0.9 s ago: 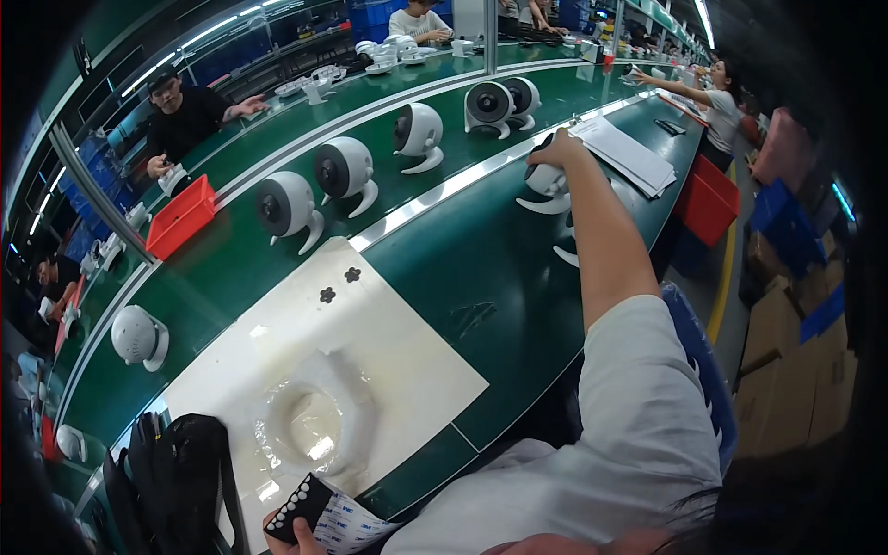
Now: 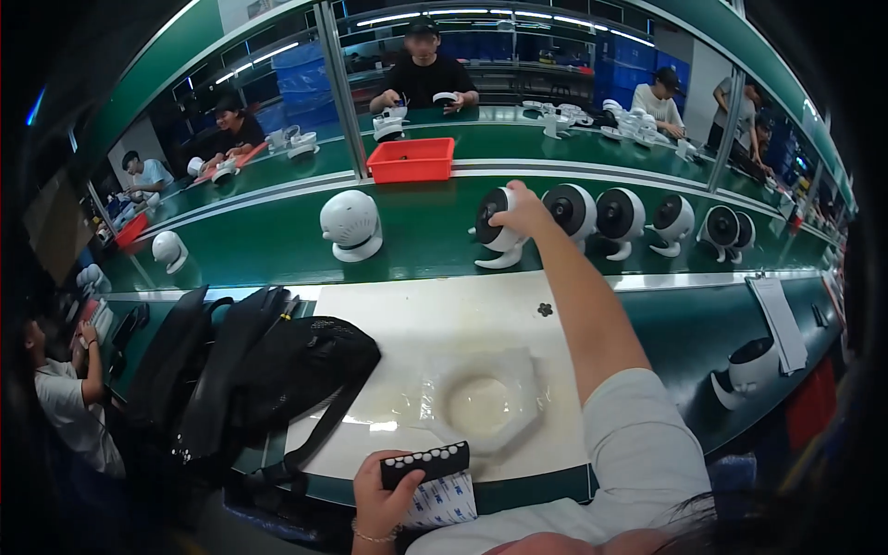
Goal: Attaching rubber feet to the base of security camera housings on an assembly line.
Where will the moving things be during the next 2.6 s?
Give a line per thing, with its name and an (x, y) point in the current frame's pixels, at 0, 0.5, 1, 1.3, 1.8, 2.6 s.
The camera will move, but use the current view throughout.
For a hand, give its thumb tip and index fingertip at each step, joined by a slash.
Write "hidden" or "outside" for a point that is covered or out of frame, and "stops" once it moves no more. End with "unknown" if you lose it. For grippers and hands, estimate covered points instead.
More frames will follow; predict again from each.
white security camera housing with black face: (751, 369) (751, 369) (730, 347) (596, 331) (434, 224) (451, 220)
white security camera housing: (351, 223) (351, 223) (351, 223) (351, 223) (351, 223) (370, 228)
adhesive sheet of rubber feet: (430, 480) (409, 473) (395, 471) (384, 466) (360, 459) (339, 446)
left hand: (424, 471)/(406, 457) (393, 468)/(382, 455) (379, 463)/(366, 448) (372, 466)/(356, 443) (350, 457)/(334, 424) (329, 441)/(320, 417)
right hand: (494, 218)/(512, 183) (660, 329)/(680, 274) (726, 346)/(752, 328) (656, 320)/(622, 304) (424, 224)/(458, 190) (369, 241)/(369, 200)

